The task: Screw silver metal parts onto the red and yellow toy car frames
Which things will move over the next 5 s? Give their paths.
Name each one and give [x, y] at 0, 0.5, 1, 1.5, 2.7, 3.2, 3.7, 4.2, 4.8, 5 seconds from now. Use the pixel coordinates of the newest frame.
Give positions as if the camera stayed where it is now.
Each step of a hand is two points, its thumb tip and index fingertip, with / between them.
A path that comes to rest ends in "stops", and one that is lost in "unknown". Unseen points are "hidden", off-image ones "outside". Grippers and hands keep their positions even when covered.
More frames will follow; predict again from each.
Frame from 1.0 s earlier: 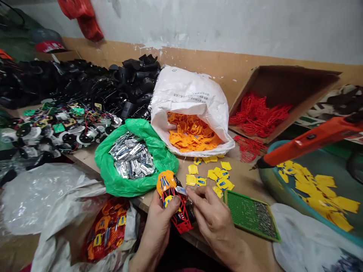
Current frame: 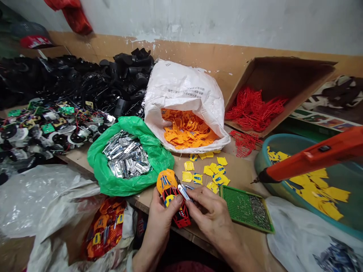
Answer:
orange, red and black toy car: [173, 199] [174, 199] [173, 199] [172, 200] [179, 196] [208, 225] [209, 209] [214, 212] stops
silver toy car trim piece: [184, 193] [183, 193] [180, 192] [177, 193] [186, 196] [214, 226] [213, 211] [218, 213] stops
orange electric screwdriver: [315, 157] [315, 157] [315, 157] [315, 157] [315, 157] [331, 149] [339, 184] [316, 185] outside outside
left hand: [181, 194]/[172, 184] [182, 196]/[173, 182] [181, 195]/[174, 182] [182, 195]/[176, 191] [190, 199]/[181, 191] [219, 226]/[213, 219] [217, 209]/[210, 202] [223, 211]/[217, 204] stops
right hand: [188, 199]/[181, 194] [187, 199]/[178, 199] [186, 200]/[175, 200] [183, 207]/[173, 205] [185, 206]/[189, 198] [283, 159]/[323, 149] [284, 174]/[290, 170] [274, 173]/[275, 173] [294, 176]/[293, 173] [301, 179]/[290, 172]

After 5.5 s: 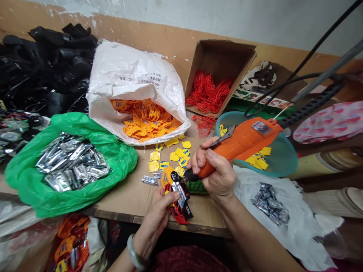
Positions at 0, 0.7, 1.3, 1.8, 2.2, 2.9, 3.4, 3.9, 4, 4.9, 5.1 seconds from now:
orange, red and black toy car: [176, 195] [176, 195] [176, 195] [177, 195] [177, 195] [176, 194] [176, 194] [176, 194] [176, 194] [155, 195] [153, 198]
silver toy car trim piece: [179, 193] [180, 194] [180, 193] [181, 194] [180, 194] [180, 192] [180, 193] [180, 192] [180, 192] [166, 194] [165, 202]
orange electric screwdriver: [238, 144] [238, 146] [237, 156] [250, 151] [245, 151] [286, 157] [259, 168] [257, 172] [256, 174] [240, 96] [240, 96]
left hand: [182, 190]/[181, 185] [182, 190]/[181, 185] [183, 189]/[181, 185] [182, 191]/[180, 189] [182, 191]/[180, 188] [182, 189]/[181, 188] [183, 190]/[182, 186] [183, 189]/[181, 184] [183, 189]/[181, 185] [168, 193]/[156, 180] [157, 191]/[153, 180]
right hand: [207, 150]/[206, 146] [203, 154]/[203, 149] [197, 167]/[198, 160] [223, 151]/[226, 148] [220, 151]/[222, 148] [238, 160]/[236, 154] [220, 172]/[217, 163] [215, 176]/[213, 168] [212, 179]/[212, 171] [204, 173]/[221, 156] [159, 216]/[161, 189]

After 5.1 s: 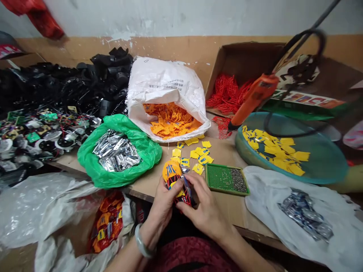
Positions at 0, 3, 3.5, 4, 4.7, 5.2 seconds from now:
black toy car chassis: hidden [177, 181] [177, 181] [188, 184] [185, 183] [178, 178]
red toy car roll cage: hidden hidden hidden outside [190, 173] [180, 174]
right hand: [182, 200]/[185, 177] [229, 109]/[230, 104] unknown

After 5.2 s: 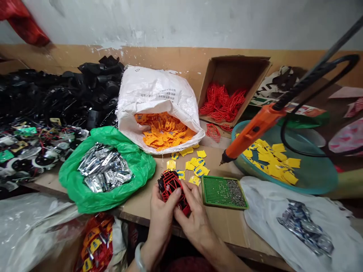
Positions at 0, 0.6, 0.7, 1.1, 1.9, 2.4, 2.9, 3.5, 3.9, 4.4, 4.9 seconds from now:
black toy car chassis: [173, 193] [171, 192] [171, 192] [170, 188] [169, 200] [167, 196] [165, 197] [179, 205] [186, 218] [188, 223] [184, 240]
red toy car roll cage: [175, 192] [173, 192] [172, 191] [171, 186] [169, 198] [162, 197] [158, 199] [178, 208] [186, 223] [189, 228] [179, 247]
orange toy car hood: hidden hidden hidden hidden hidden hidden [177, 132] [177, 181] [196, 194] [194, 198] [191, 207]
left hand: [180, 187]/[171, 181] [174, 179]/[173, 177] [173, 179]/[172, 179] [173, 176]/[169, 173] [171, 187]/[169, 181] [161, 193]/[165, 187] [159, 193]/[163, 187] [183, 190]/[178, 184] [194, 207]/[192, 194] [194, 198]/[193, 202] unknown
right hand: [175, 202]/[177, 180] [181, 197]/[177, 188] [179, 197]/[176, 189] [175, 205]/[180, 198] [171, 208]/[176, 186] [176, 148]/[174, 149] [181, 131]/[177, 130] [180, 180]/[175, 178] [192, 189]/[190, 182] [189, 186]/[188, 187] [191, 208]/[186, 201]

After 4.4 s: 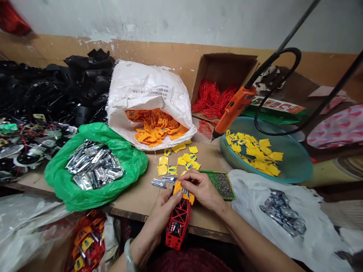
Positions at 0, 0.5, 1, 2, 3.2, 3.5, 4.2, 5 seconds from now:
orange electric screwdriver: [234, 111] [234, 111] [234, 111] [235, 116] [243, 153] [250, 151] [240, 157] [240, 150]
black toy car chassis: [179, 216] [177, 230] [179, 218] [180, 224] [190, 214] [189, 213] [189, 212] [186, 213]
red toy car roll cage: [179, 220] [167, 236] [168, 215] [178, 227] [190, 219] [190, 218] [190, 217] [186, 218]
orange toy car hood: [184, 191] [180, 199] [187, 193] [180, 191] [188, 188] [187, 187] [187, 186] [189, 192]
right hand: [179, 181]/[178, 181] [179, 200]/[176, 194] [179, 198]/[180, 197] [223, 137]/[240, 121] [221, 153]/[225, 152] [225, 151]/[228, 150] [212, 163]/[214, 159] [216, 158]/[214, 154]

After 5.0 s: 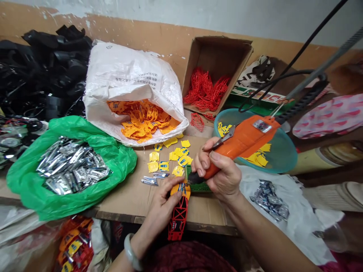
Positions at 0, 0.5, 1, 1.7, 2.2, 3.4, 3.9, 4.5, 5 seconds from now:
orange electric screwdriver: [238, 145] [234, 145] [235, 147] [238, 146] [235, 148] [235, 157] [256, 153] [247, 153] [245, 151]
black toy car chassis: [179, 212] [175, 213] [175, 216] [175, 217] [175, 217] [177, 215] [181, 215] [182, 216] [182, 218]
red toy car roll cage: [178, 216] [175, 218] [174, 221] [174, 221] [174, 221] [178, 219] [180, 220] [183, 220] [183, 223]
left hand: [183, 190]/[182, 177] [182, 191]/[184, 192] [181, 192]/[183, 191] [183, 191]/[184, 193] [184, 192]/[185, 194] [179, 184]/[173, 184] [181, 186]/[176, 186] [180, 190]/[178, 185] [180, 191]/[177, 186]
right hand: [211, 154]/[208, 149] [207, 156]/[206, 151] [207, 157]/[205, 152] [208, 158]/[207, 152] [205, 161]/[201, 154] [199, 170]/[200, 163] [220, 159]/[220, 153] [220, 156]/[223, 152] [220, 155]/[222, 151]

